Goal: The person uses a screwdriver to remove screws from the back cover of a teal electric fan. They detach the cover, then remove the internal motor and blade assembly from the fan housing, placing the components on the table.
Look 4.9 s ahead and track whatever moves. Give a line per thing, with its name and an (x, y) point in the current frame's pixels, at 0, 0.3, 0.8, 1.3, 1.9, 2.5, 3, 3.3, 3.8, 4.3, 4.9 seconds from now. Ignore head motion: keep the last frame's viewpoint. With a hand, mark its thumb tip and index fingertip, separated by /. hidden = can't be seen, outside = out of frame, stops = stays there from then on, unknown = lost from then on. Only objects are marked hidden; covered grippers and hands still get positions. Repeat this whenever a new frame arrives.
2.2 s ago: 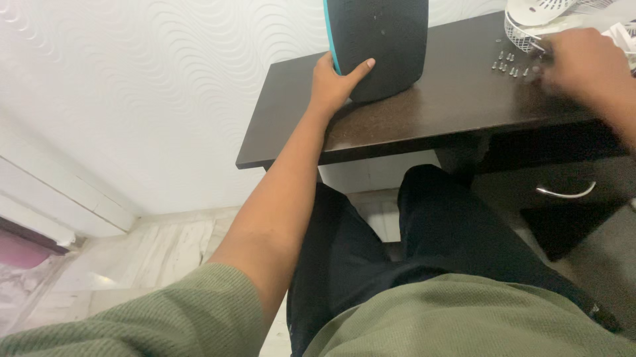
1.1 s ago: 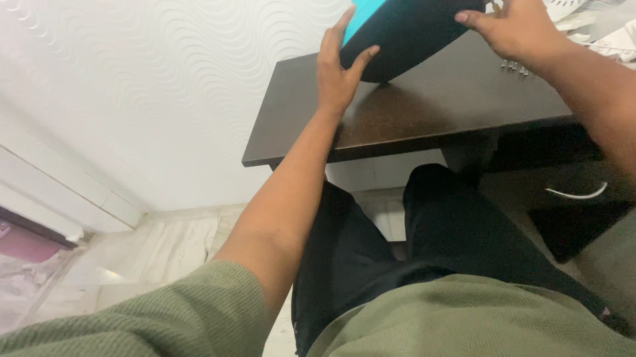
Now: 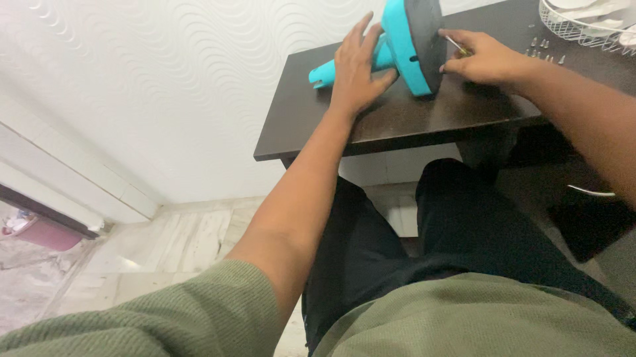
teal fan base housing: (397, 48) (402, 38) (388, 36) (394, 37) (392, 35) (348, 41) (339, 35) (345, 34) (408, 40) (381, 32) (382, 33)
black vented cover plate: (427, 42) (428, 33) (413, 29) (420, 30) (442, 18) (409, 29) (447, 27) (433, 45) hidden hidden (453, 38)
yellow-handled screwdriver: (460, 48) (444, 66) (449, 49) (447, 52) (463, 32) (468, 33) (472, 34) (468, 42) (490, 16) (463, 30) (434, 57)
left hand: (390, 73)/(378, 27) (392, 65)/(380, 20) (357, 63)/(358, 20) (368, 72)/(365, 23) (359, 69)/(363, 25) (341, 65)/(326, 36) (334, 61)/(313, 37) (341, 57)/(319, 34) (371, 49)/(359, 18) (347, 46)/(331, 31) (373, 59)/(351, 38)
right hand: (448, 69)/(446, 32) (447, 77)/(437, 55) (441, 49)/(436, 40) (436, 51)/(430, 43) (454, 40)/(476, 18) (446, 48)/(449, 40) (491, 17)/(486, 36) (475, 19)/(467, 59) (469, 16)/(466, 31) (439, 53)/(441, 60) (426, 66)/(434, 71)

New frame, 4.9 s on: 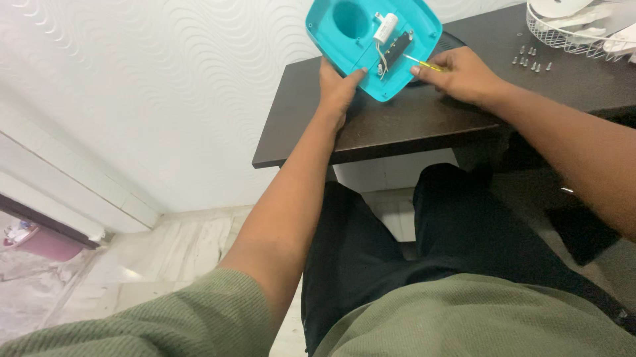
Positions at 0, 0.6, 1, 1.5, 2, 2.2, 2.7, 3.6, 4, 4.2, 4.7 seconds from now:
teal fan base housing: (374, 42) (362, 46) (365, 48) (365, 48) (367, 49) (368, 50) (369, 50) (362, 46) stops
yellow-handled screwdriver: (425, 64) (405, 74) (401, 71) (402, 71) (402, 71) (402, 72) (405, 72) (390, 56) (387, 64) stops
left hand: (366, 67)/(344, 47) (355, 50)/(336, 37) (363, 70)/(342, 41) (360, 77)/(340, 45) (361, 74)/(343, 45) (362, 74)/(345, 46) (360, 75)/(344, 44) (356, 74)/(344, 42) (352, 72)/(348, 50) (351, 68)/(351, 56) (355, 64)/(352, 54)
right hand: (417, 73)/(425, 78) (393, 75)/(393, 71) (390, 75)/(393, 68) (392, 73)/(393, 68) (393, 73)/(396, 69) (394, 73)/(397, 69) (398, 71)/(400, 67) (390, 69)/(384, 55) (380, 71)/(387, 61) (386, 76)/(377, 69) (373, 71)/(383, 55)

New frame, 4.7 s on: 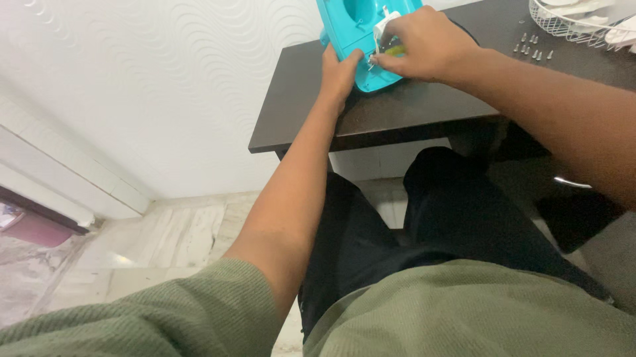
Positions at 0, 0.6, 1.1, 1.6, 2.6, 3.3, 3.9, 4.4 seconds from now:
yellow-handled screwdriver: (393, 52) (393, 49) (394, 48) (388, 50) (399, 52) (404, 59) (409, 67) (409, 59)
left hand: (360, 51)/(357, 41) (360, 53)/(357, 42) (361, 52)/(358, 41) (361, 54)/(357, 43) (364, 52)/(360, 42) (359, 51)/(315, 12) (373, 67)/(372, 55) (376, 66)/(373, 57)
right hand: (379, 59)/(390, 42) (386, 59)/(384, 49) (385, 59)/(383, 40) (389, 55)/(401, 54) (396, 60)/(390, 48) (406, 67)/(395, 59) (402, 74)/(399, 64) (408, 70)/(411, 57)

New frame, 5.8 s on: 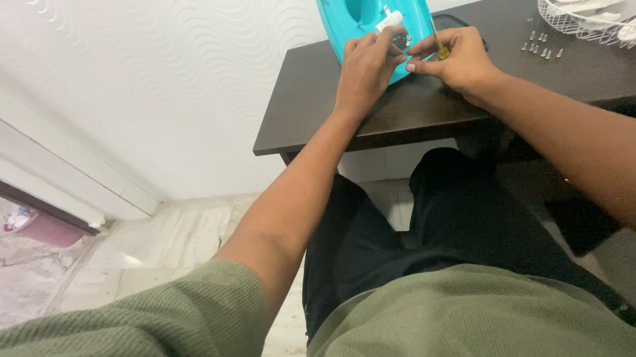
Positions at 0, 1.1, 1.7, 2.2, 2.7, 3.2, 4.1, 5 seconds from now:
teal fan base housing: (376, 26) (369, 28) (364, 31) (362, 36) (362, 39) (362, 37) (355, 38) (353, 35)
yellow-handled screwdriver: (441, 47) (462, 39) (449, 34) (429, 50) (423, 55) (396, 51) (392, 51) (395, 48)
small silver screw: (408, 59) (449, 58) (445, 59) hidden hidden hidden hidden hidden
left hand: (402, 56)/(403, 35) (392, 78)/(392, 69) (380, 63)/(392, 48) (378, 60)/(386, 46) (379, 59)/(386, 47) (376, 59)/(383, 48) stops
right hand: (409, 67)/(409, 54) (454, 53)/(457, 47) (458, 36)/(464, 24) (427, 50)/(430, 44) (416, 54)/(420, 52) (403, 48)/(420, 53) (401, 48)/(419, 48) (397, 41)/(409, 35)

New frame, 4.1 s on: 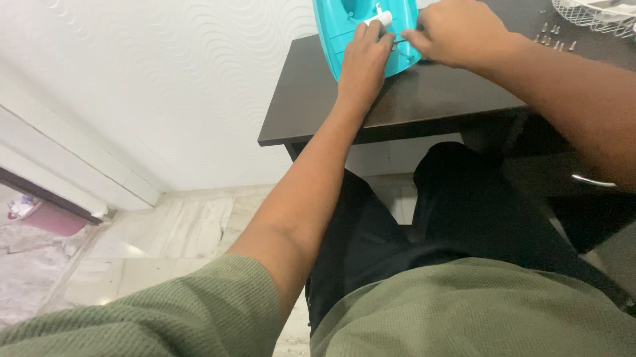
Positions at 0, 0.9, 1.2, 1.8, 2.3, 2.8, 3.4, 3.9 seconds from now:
teal fan base housing: (367, 26) (365, 23) (364, 23) (364, 24) (361, 23) (361, 25) (358, 25) (354, 30)
yellow-handled screwdriver: (403, 41) (407, 37) (419, 34) (418, 33) (417, 35) (419, 39) stops
left hand: (385, 49)/(392, 36) (384, 48)/(391, 36) (380, 52)/(391, 37) (381, 52)/(391, 38) (382, 53)/(388, 41) (382, 50)/(384, 42) (384, 49)/(390, 45) (381, 43)/(380, 43)
right hand: (414, 37)/(431, 38) (410, 30)/(423, 24) (407, 41)/(418, 20) (413, 43)/(413, 29) (415, 43)/(412, 37) (417, 50)/(415, 45) (416, 52)/(410, 48) (412, 48)/(409, 43)

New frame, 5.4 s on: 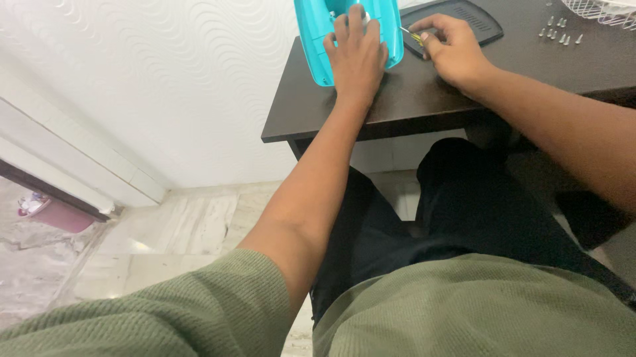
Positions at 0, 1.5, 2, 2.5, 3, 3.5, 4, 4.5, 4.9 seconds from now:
teal fan base housing: (348, 28) (346, 23) (346, 23) (346, 26) (366, 32) (363, 30) stops
yellow-handled screwdriver: (416, 38) (431, 18) (476, 5) (456, 17) (433, 30) (446, 22) (416, 5) outside outside
small silver screw: hidden (410, 41) (478, 33) (475, 37) (475, 37) hidden hidden hidden hidden
left hand: (380, 45)/(373, 30) (409, 41)/(405, 45) (391, 26)/(389, 14) (366, 13)/outside (326, 37)/(315, 12) (387, 26)/(377, 3) (378, 35)/(369, 11) stops
right hand: (423, 37)/(412, 30) (419, 44)/(414, 40) (480, 33)/(483, 27) (479, 14)/(477, 5) (420, 53)/(419, 32) (441, 33)/(428, 18) outside/(422, 13) (403, 3)/(407, 3) outside

